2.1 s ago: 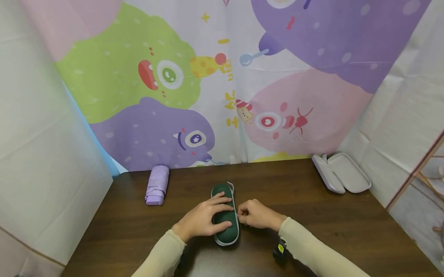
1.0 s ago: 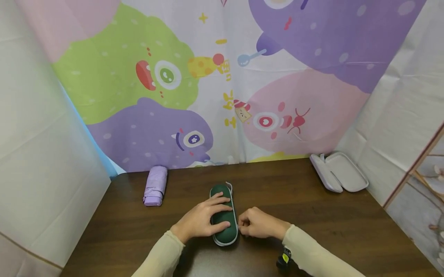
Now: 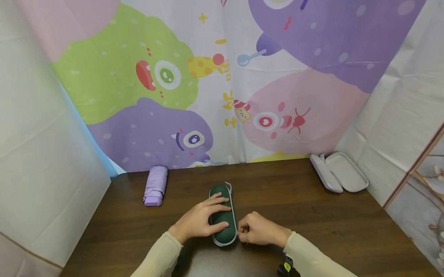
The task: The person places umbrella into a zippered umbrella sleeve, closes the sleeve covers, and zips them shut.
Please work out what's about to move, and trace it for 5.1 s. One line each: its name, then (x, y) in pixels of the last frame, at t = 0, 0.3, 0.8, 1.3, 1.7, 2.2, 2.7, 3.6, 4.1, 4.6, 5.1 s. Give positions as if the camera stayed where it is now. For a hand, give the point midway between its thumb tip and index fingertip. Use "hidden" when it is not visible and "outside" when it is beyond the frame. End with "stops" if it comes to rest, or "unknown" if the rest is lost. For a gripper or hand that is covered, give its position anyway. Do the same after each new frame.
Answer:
right hand: (238, 233) (238, 236) (243, 230) (247, 214) (246, 203) (247, 202) (247, 202) (250, 204) (254, 207) (257, 212) (257, 215)

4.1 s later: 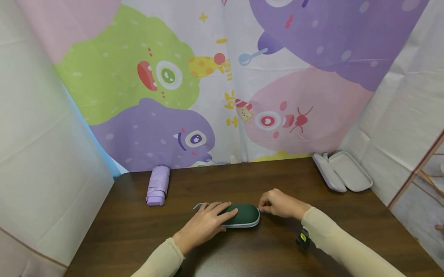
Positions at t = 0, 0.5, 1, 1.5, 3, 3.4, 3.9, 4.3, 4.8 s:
right hand: (256, 207) (259, 212) (260, 214) (258, 214) (252, 214) (249, 215) (246, 218) (244, 218) (245, 215)

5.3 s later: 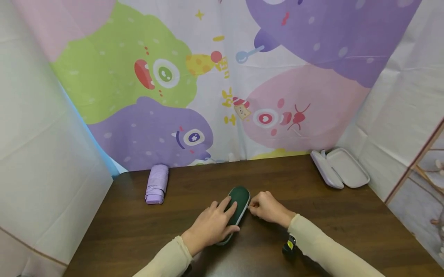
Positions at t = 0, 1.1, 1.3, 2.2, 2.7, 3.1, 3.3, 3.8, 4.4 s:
right hand: (246, 206) (239, 196) (239, 196) (240, 195) (242, 196) (243, 199) (243, 200) (243, 202) (244, 206)

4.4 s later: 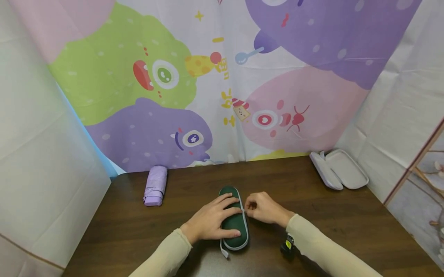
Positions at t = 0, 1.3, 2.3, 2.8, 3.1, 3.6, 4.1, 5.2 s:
left hand: (238, 217) (238, 217) (238, 217) (238, 217) (240, 217) (239, 217) (239, 216) (230, 213)
right hand: (243, 207) (245, 214) (246, 219) (247, 223) (249, 226) (249, 231) (251, 233) (251, 197)

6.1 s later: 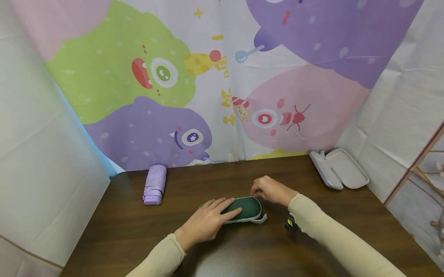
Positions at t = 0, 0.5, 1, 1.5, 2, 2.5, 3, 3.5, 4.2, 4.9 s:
right hand: (249, 194) (250, 193) (251, 195) (255, 197) (259, 200) (260, 203) (260, 207) (260, 208) (259, 213) (256, 216)

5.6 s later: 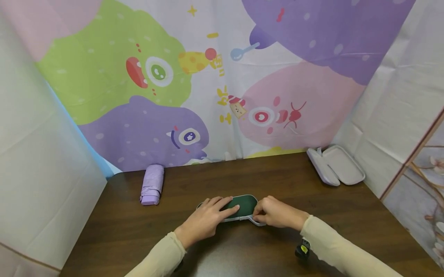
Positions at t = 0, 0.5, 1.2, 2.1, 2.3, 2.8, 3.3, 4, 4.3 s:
dark green zippered umbrella case: (228, 209) (229, 208) (227, 208) (226, 208) (225, 208) (222, 207) (217, 205) (214, 203) (212, 201)
left hand: (228, 209) (227, 209) (223, 206) (201, 200) (201, 199) (198, 192) (197, 188) stops
right hand: (249, 216) (249, 215) (253, 210) (241, 198) (240, 201) (236, 203) (230, 207) (225, 206) (222, 205)

